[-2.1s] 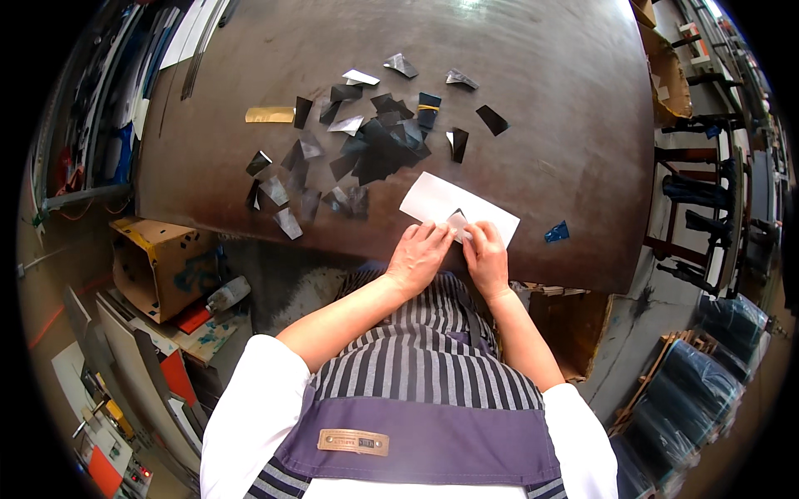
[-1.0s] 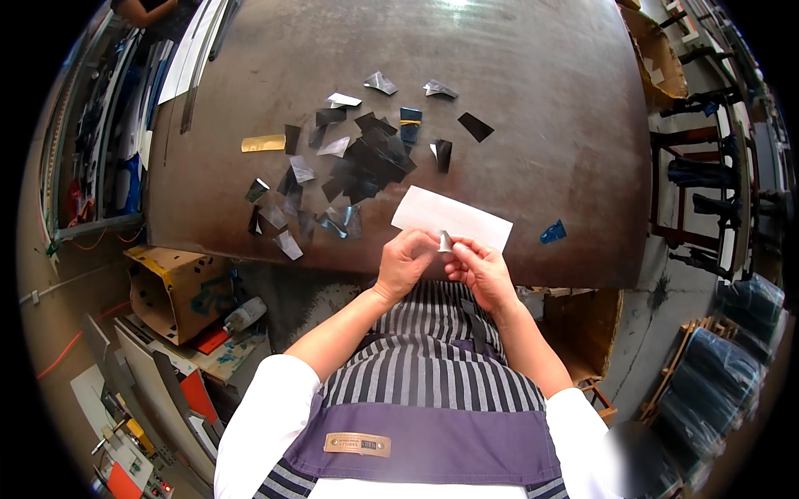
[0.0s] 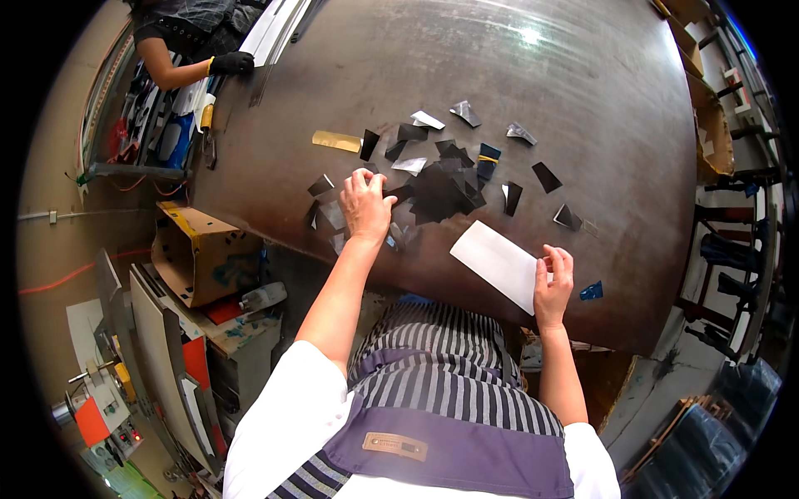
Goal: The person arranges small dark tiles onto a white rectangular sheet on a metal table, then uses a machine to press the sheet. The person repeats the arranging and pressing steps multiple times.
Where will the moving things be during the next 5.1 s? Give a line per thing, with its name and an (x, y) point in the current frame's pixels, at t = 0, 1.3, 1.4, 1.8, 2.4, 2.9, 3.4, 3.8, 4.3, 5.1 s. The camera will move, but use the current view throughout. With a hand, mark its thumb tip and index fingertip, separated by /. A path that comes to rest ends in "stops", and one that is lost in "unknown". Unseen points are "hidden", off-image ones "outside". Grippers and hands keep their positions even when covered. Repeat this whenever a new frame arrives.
left hand: (394, 198)/(385, 184) (491, 292)/(506, 270) stops
right hand: (542, 260)/(545, 247) (514, 270)/(515, 259) (513, 276)/(513, 265) (508, 261)/(514, 255) (513, 266)/(514, 261) (515, 262)/(517, 256) (513, 274)/(515, 272) (513, 258)/(516, 258) (513, 272)/(515, 262) (518, 286)/(520, 276)

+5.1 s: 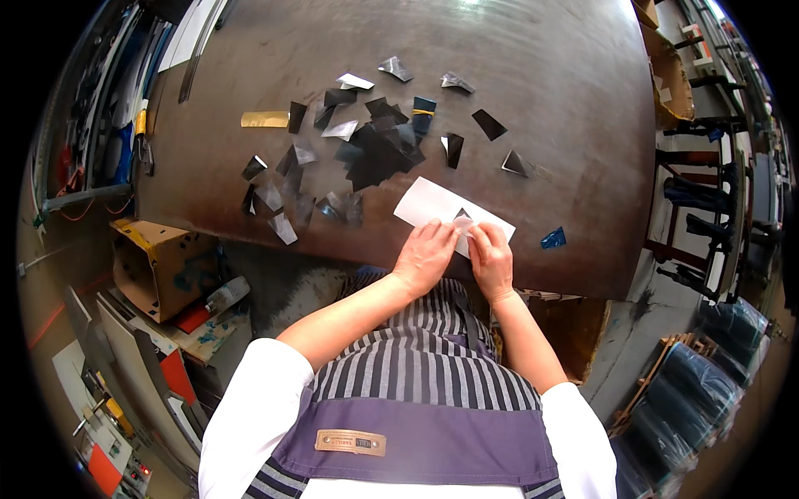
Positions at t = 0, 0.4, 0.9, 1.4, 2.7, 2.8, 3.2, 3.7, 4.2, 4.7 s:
small dark tile with backing film: (463, 223) (462, 222) (456, 232) (489, 178) hidden hidden hidden hidden hidden hidden
left hand: (445, 249)/(455, 229) (461, 237)/(462, 232) (435, 236)/(437, 232) (419, 241)/(422, 214) (411, 253)/(417, 243) (416, 255)/(423, 244) (414, 249)/(419, 236) (308, 162)/(301, 152) (373, 159)/(364, 148) (391, 162)/(376, 147)
right hand: (473, 242)/(473, 232) (473, 257)/(469, 235) (481, 236)/(467, 234) (499, 185)/(501, 182) (506, 238)/(506, 222) (507, 230)/(508, 215) (505, 171)/(506, 160) (509, 172)/(510, 163) (513, 174)/(510, 164) (472, 212)/(469, 197)

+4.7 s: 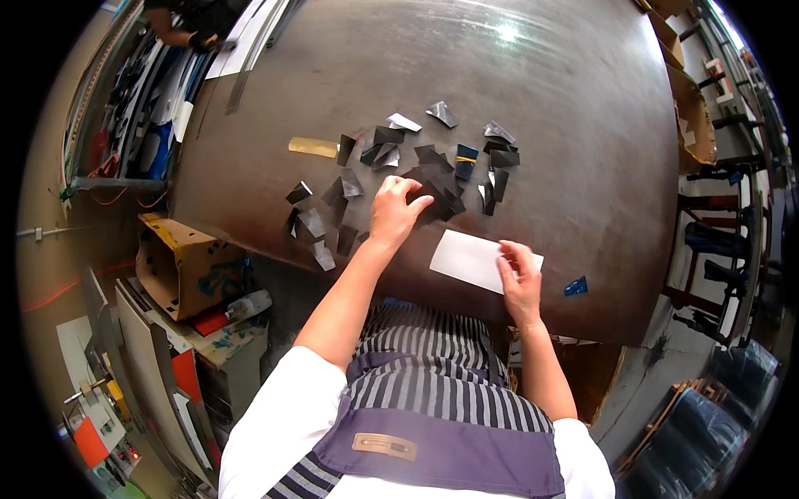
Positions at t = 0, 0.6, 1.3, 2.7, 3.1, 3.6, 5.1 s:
thin metal rod with long dark strip: hidden hidden hidden (302, 70) (325, 39) (272, 101) (170, 485)
left hand: (431, 204)/(418, 188) (464, 291)/(476, 274) (465, 295)/(479, 274) (305, 146)/(291, 138) (290, 119)/(288, 120) (216, 301)/(213, 298) outside
right hand: (503, 257)/(502, 243) (492, 269)/(491, 255) (486, 277)/(488, 262) (533, 183)/(543, 171) (540, 190)/(550, 178) (531, 165)/(537, 158) (211, 433)/(207, 431)

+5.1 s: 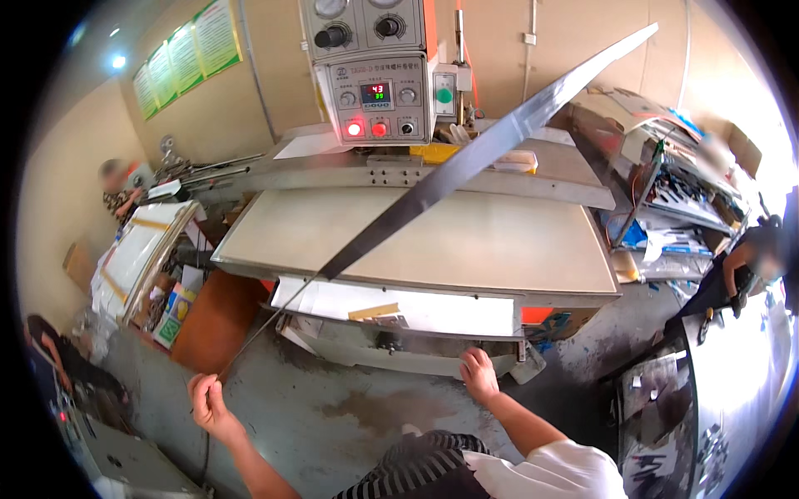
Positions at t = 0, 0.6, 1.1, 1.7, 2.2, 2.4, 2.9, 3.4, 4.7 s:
thin metal rod with long dark strip: (368, 241) (361, 237) (393, 230) (370, 204) (370, 204) (370, 204) (370, 204) (370, 204) hidden
left hand: (214, 382)/(215, 380) (254, 248)/(254, 248) (304, 222)/(305, 221) (317, 266)/(320, 263) (325, 321)/(330, 317) (327, 324)/(331, 321) (351, 341)/(358, 339) (350, 347)/(357, 348) (353, 327)/(365, 315)
right hand: (461, 365)/(463, 357) (391, 259)/(401, 252) (390, 260)/(403, 255) (393, 262)/(405, 254) (462, 134)/(457, 103) (439, 181)/(442, 155) (409, 417)/(413, 418) (409, 448)/(412, 449) (411, 411)/(415, 413)

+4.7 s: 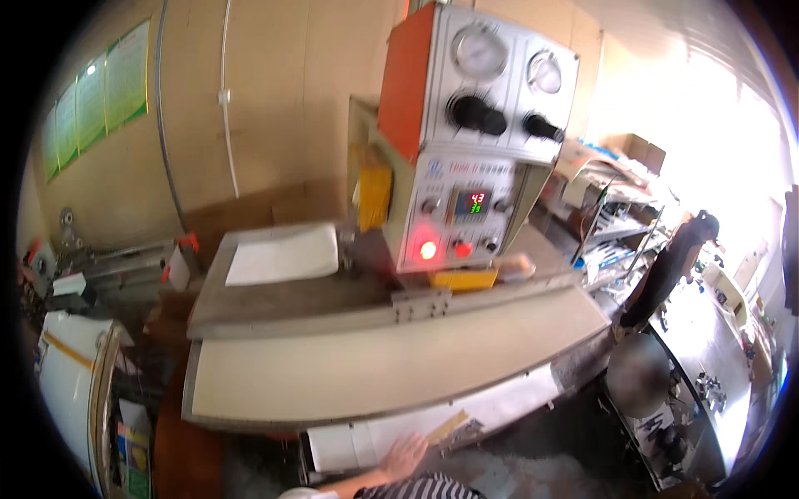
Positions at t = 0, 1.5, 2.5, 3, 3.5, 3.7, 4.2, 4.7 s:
left hand: (418, 458)/(425, 442) (408, 446)/(418, 434) (433, 220)/(427, 207) (428, 219)/(426, 202) (446, 431)/(452, 400) (407, 434)/(398, 402) (398, 436)/(393, 415) (409, 456)/(396, 426)
right hand: (490, 493)/(490, 492) outside outside outside outside outside outside outside

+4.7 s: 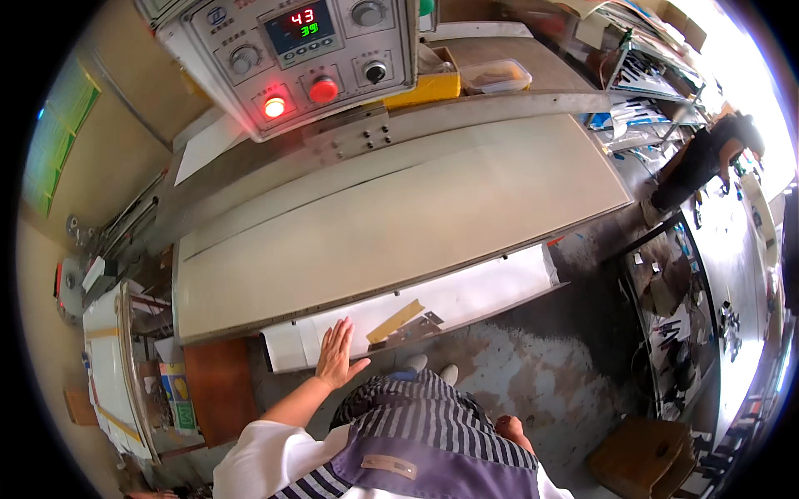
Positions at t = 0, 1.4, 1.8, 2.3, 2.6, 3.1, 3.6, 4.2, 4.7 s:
thin metal rod with long dark strip: (318, 200) (679, 287) (736, 368) (747, 393) (738, 391) (736, 376) (748, 369) stops
left hand: (367, 356)/(350, 320) (721, 209)/(718, 217) unknown
right hand: (496, 424)/(496, 423) (555, 387)/(567, 375) (675, 393)/(674, 386) (692, 428)/(689, 425) (695, 429)/(690, 428) (709, 412)/(708, 412) (722, 401)/(724, 400) (730, 378)/(729, 378) (725, 388)/(729, 388)

